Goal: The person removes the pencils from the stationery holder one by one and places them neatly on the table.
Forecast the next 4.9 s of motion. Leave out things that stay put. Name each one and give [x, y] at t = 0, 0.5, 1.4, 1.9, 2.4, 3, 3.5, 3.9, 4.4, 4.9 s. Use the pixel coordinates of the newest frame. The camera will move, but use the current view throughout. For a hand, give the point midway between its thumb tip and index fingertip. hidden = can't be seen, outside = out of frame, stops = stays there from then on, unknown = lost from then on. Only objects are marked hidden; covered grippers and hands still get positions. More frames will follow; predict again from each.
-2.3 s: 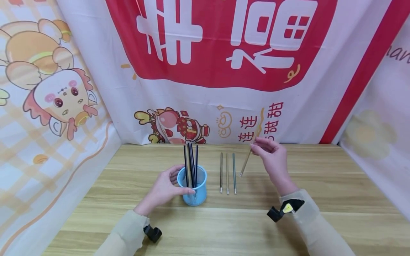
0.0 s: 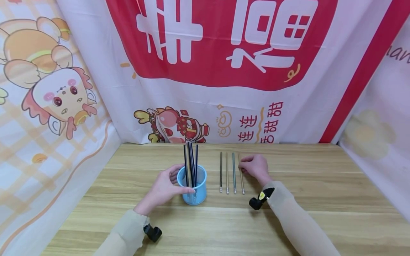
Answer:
dark blue striped pencil: [196, 166] [196, 166] [196, 166] [196, 166] [196, 166] [196, 166] [197, 166] [197, 165] [199, 163] [204, 157]
right hand: [237, 163] [237, 159] [228, 142] [211, 150] [198, 157] [193, 161] [193, 162] [194, 160] [196, 157] [203, 150]

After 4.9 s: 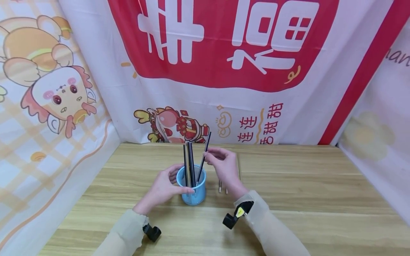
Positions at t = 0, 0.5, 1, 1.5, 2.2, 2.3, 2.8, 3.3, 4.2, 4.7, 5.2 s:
dark blue striped pencil: [204, 157] [217, 147] [235, 141] [247, 142] [248, 164] [248, 165] [248, 173] stops
right hand: [203, 151] [218, 141] [234, 135] [245, 135] [245, 151] [245, 153] [243, 164] [242, 165] [244, 161] [249, 144] [235, 138]

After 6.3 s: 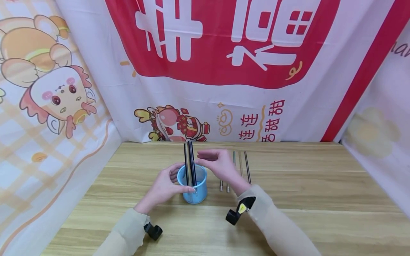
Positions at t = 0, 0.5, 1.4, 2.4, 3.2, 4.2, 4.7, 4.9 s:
dark blue striped pencil: [193, 164] [193, 164] [195, 162] [204, 156] [224, 141] [249, 148] [256, 149] [258, 150]
right hand: [193, 155] [190, 158] [192, 155] [204, 147] [226, 133] [250, 137] [257, 139] [259, 140]

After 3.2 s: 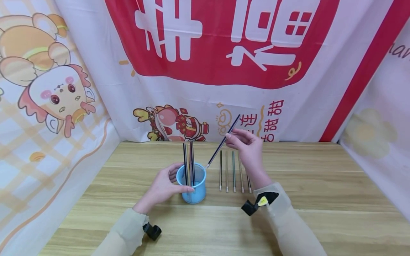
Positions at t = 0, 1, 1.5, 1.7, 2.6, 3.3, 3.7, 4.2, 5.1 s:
dark blue striped pencil: [223, 141] [248, 148] [255, 149] [257, 150] [257, 160] [256, 170] stops
right hand: [226, 133] [249, 137] [256, 139] [258, 140] [254, 146] [251, 158] [250, 161] stops

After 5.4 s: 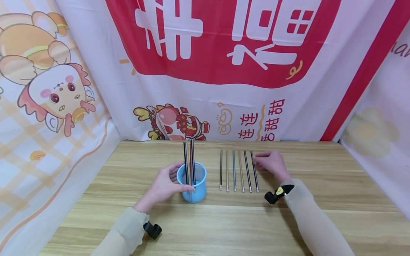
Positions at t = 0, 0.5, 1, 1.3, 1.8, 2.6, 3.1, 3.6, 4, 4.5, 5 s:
black striped pencil: [193, 162] [193, 162] [193, 162] [193, 162] [193, 162] [193, 162] [193, 163] [194, 162] [196, 161] [198, 159] [200, 157]
right hand: [251, 157] [250, 145] [239, 141] [227, 143] [207, 151] [191, 157] [189, 157] [189, 156] [191, 155] [194, 153] [198, 150]

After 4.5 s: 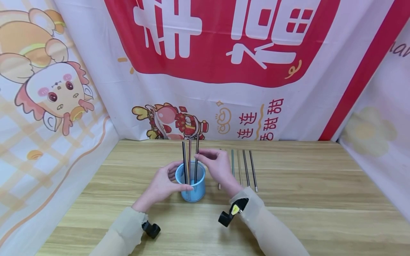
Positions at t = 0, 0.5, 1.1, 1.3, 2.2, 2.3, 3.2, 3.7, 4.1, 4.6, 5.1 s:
black striped pencil: [197, 159] [199, 156] [206, 151] [208, 149] [228, 141] [230, 140] [247, 143] [255, 144] [260, 146] [267, 147] [268, 149]
right hand: [193, 152] [196, 149] [205, 144] [208, 141] [229, 135] [231, 135] [247, 137] [254, 138] [260, 140] [266, 140] [267, 140]

